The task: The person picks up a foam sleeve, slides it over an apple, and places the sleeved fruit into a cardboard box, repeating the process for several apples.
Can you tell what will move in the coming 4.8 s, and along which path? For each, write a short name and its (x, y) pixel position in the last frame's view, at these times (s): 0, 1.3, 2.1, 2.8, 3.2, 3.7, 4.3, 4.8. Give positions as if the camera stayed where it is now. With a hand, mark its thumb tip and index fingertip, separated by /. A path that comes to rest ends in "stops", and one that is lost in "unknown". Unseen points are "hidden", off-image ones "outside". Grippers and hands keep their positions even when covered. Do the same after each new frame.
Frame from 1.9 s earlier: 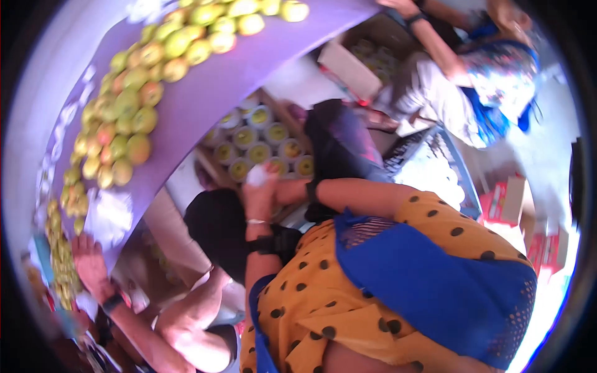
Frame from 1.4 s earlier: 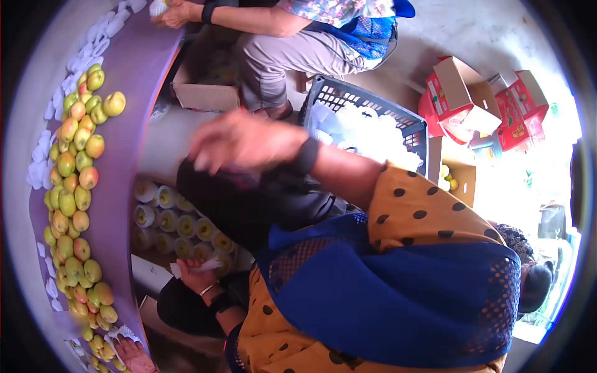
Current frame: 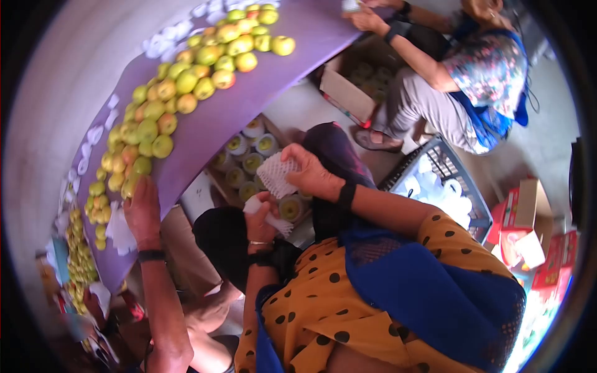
bundle of white foam sleeves: (269, 216) (255, 218) (256, 216) (264, 215) (272, 211) (265, 209) (257, 209) (266, 214)
white foam net sleeve: (277, 174) (256, 193) (262, 193) (262, 197) (268, 201) hidden hidden hidden
left hand: (267, 204)/(266, 194) (239, 210)/(242, 194) (254, 202)/(241, 193) (262, 201)/(257, 195) (274, 203)/(272, 191) (265, 199)/(263, 192) (248, 195)/(254, 204) (244, 192)/(251, 200)
right hand: (288, 177)/(284, 160) (271, 174)/(262, 174) (272, 175)/(266, 174) (268, 211)/(262, 199) (276, 218)/(271, 215) (275, 213)/(261, 200) (273, 212)/(276, 211) (411, 138)/(409, 129)

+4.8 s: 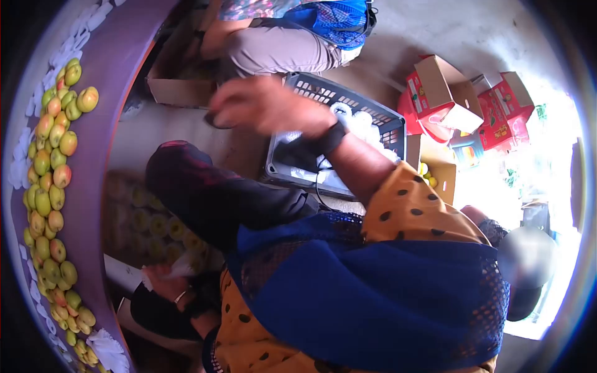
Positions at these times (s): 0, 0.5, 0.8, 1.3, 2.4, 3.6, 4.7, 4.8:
bundle of white foam sleeves: (173, 270) (175, 268) (175, 268) (172, 272) (169, 281) (165, 266) (171, 283) (170, 283)
white foam net sleeve: (340, 114) (340, 114) (345, 119) (333, 127) (156, 261) (152, 246) (157, 271) (158, 266)
white foam net sleeve: hidden hidden hidden (263, 126) hidden (171, 125) (164, 269) (159, 269)
left hand: (142, 267)/(152, 270) (147, 262)/(158, 265) (148, 261)/(159, 264) (150, 263)/(157, 267) (157, 274)/(150, 263) (153, 258)/(146, 254) (156, 276)/(149, 277) (156, 276)/(148, 278)
right hand: (226, 121)/(221, 110) (349, 124)/(365, 125) (357, 114)/(356, 114) (335, 116)/(338, 110) (178, 128)/(176, 126) (176, 113)/(172, 110) (164, 263)/(163, 259) (156, 255)/(155, 250)

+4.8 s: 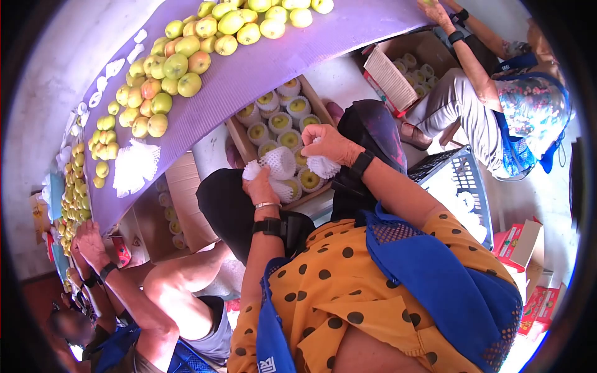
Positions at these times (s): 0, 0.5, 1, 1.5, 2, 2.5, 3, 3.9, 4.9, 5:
bundle of white foam sleeves: (271, 183) (281, 178) (276, 178) (277, 176) (270, 176) (286, 178) (279, 176) (283, 174) (286, 173) (291, 167)
white foam net sleeve: (279, 162) (286, 157) (288, 149) (282, 147) (289, 138) (284, 150) (290, 153) (296, 138) (291, 147) (287, 152)
white foam net sleeve: (323, 165) (315, 175) (318, 157) (317, 172) (319, 146) (321, 155) (324, 162) (325, 145) (324, 169) (325, 175)
left hand: (268, 166)/(256, 161) (284, 164)/(273, 157) (273, 163)/(263, 159) (275, 160)/(264, 154) (261, 161)/(257, 159) (281, 163)/(280, 149) (278, 162)/(269, 153) (278, 161)/(275, 150) (285, 160)/(278, 145) (294, 160)/(287, 146)
right hand: (305, 154)/(305, 151) (292, 167)/(296, 161) (301, 141)/(300, 142) (291, 155)/(302, 153) (306, 132)/(300, 129) (300, 142)/(293, 137) (300, 151)/(294, 134) (311, 120)/(302, 126) (299, 155)/(295, 148) (298, 160)/(296, 155)

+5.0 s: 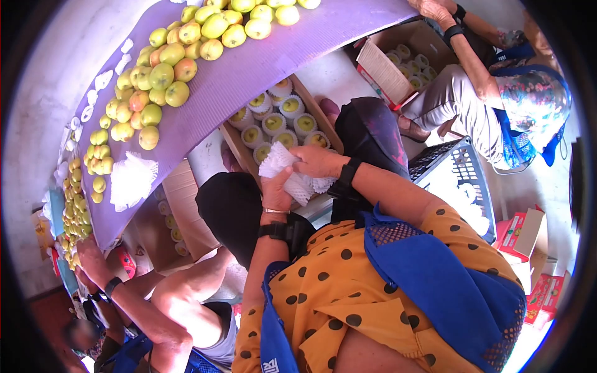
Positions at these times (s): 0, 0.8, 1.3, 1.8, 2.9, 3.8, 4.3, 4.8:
bundle of white foam sleeves: (287, 173) (284, 178) (273, 181) (293, 179) (276, 181) (288, 181) (274, 182) (275, 185)
white foam net sleeve: (322, 183) (321, 188) (317, 160) (312, 166) (296, 156) (298, 148) (287, 144) (293, 146)
left hand: (289, 167)/(282, 152) (283, 167)/(287, 156) (269, 166)/(269, 171) (300, 166)/(292, 152) (269, 170)/(276, 150) (289, 173)/(290, 156) (270, 170)/(269, 153) (272, 176)/(273, 157)
right hand: (294, 166)/(291, 160) (298, 181)/(288, 170) (298, 137)/(299, 143) (297, 134)/(291, 140) (295, 147)/(288, 155) (301, 130)/(299, 131) (307, 136)/(303, 129) (302, 158)/(295, 145)

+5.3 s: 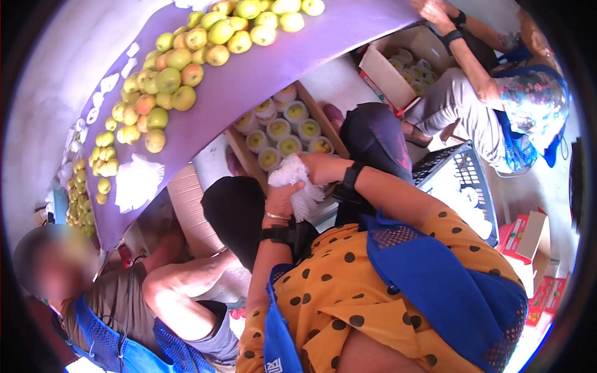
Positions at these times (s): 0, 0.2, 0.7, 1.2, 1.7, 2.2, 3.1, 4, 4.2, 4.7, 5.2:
bundle of white foam sleeves: (297, 186) (294, 183) (292, 178) (285, 180) (284, 179) (288, 176) (278, 173) (282, 162) (288, 156) (269, 169) (116, 177)
left hand: (306, 186)/(301, 157) (302, 181)/(295, 155) (297, 174)/(290, 159) (287, 172)/(281, 158) (282, 170)/(282, 162) (289, 169)/(282, 155) (288, 167)/(283, 154) (290, 159)/(285, 151) (293, 174)/(290, 156) (278, 171)/(265, 159) (128, 167)/(112, 181)
right hand: (304, 181)/(300, 174) (304, 177)/(299, 171) (305, 170)/(299, 160) (301, 174)/(296, 167) (301, 181)/(300, 175) (292, 167)/(291, 165) (282, 172)/(281, 149) (286, 190)/(284, 178) (289, 178)/(282, 171) (286, 188)/(269, 172) (289, 175)/(285, 167)

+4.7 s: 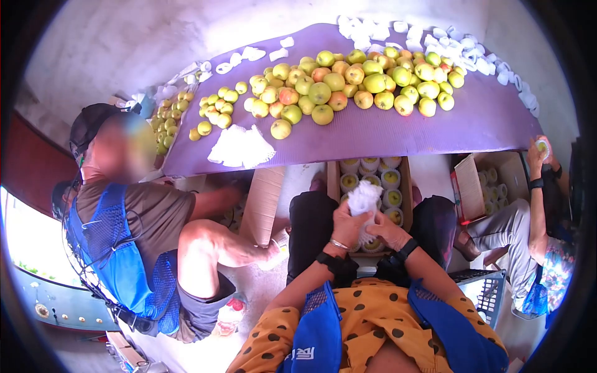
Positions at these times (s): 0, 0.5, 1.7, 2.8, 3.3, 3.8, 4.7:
bundle of white foam sleeves: (364, 207) (239, 127) (241, 122) stops
left hand: (370, 212)/(365, 198) (253, 131)/(232, 131) (252, 139)/(240, 120) (256, 128)/(239, 111) (257, 133)/(235, 117) (255, 135)/(244, 115) (257, 136)/(253, 120)
right hand: (367, 228)/(359, 210) (370, 221)/(369, 214) (367, 222)/(367, 217) (368, 223)/(367, 219) stops

